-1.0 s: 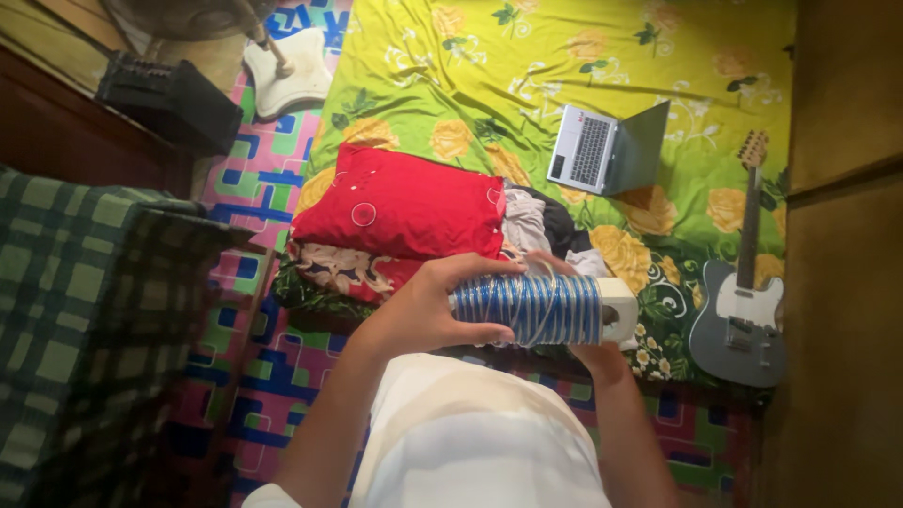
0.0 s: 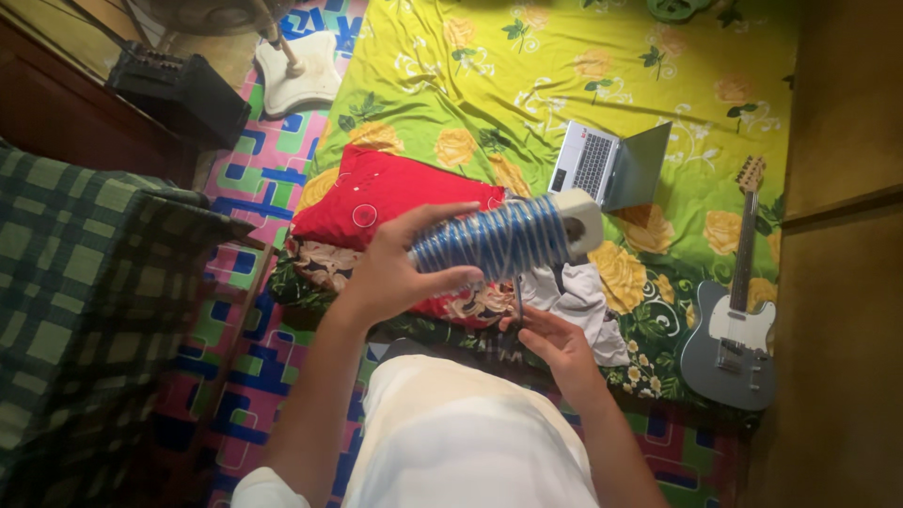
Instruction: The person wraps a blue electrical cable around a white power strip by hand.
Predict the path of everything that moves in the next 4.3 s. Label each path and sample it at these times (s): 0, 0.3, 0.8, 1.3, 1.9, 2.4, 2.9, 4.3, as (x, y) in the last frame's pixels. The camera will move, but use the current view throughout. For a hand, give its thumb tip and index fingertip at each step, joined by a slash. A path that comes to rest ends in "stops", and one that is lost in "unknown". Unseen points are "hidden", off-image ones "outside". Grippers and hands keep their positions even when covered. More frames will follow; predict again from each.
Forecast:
white power strip with blue cable: (505, 237) (488, 233) (517, 295) (528, 320) (531, 329) (505, 337) (461, 301) (536, 441)
left hand: (477, 282)/(473, 209) (469, 271)/(459, 200) (494, 326)/(506, 260) (500, 342)/(511, 286) (503, 349)/(516, 299) (476, 337)/(488, 292) (401, 277)/(430, 255) (481, 428)/(557, 437)
right hand: (523, 334)/(513, 307) (538, 349)/(546, 312) (572, 348)/(578, 291) (574, 317)/(589, 280) (581, 312)/(595, 300) (531, 380)/(572, 311) (474, 347)/(546, 310) (508, 480)/outside

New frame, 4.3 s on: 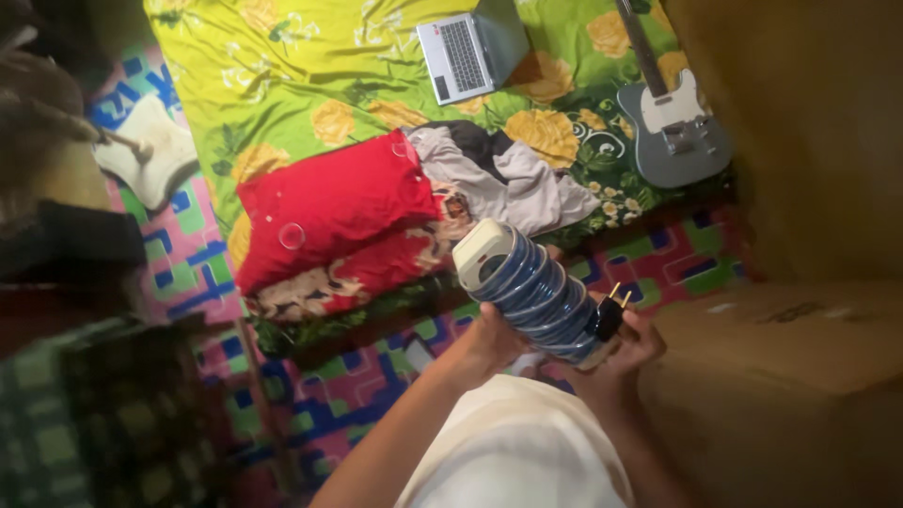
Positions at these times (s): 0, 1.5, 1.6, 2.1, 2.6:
white power strip with blue cable: (536, 295) (591, 175) (585, 181) (587, 187) (645, 163)
left hand: (479, 308)/(553, 283) (575, 161)/(614, 171) (564, 160)/(608, 172) (571, 181)/(602, 188) (653, 164)/(656, 169)
right hand: (537, 343)/(625, 318) (584, 247)/(674, 194) (581, 246)/(664, 190) (601, 245)/(661, 172) (659, 224)/(705, 144)

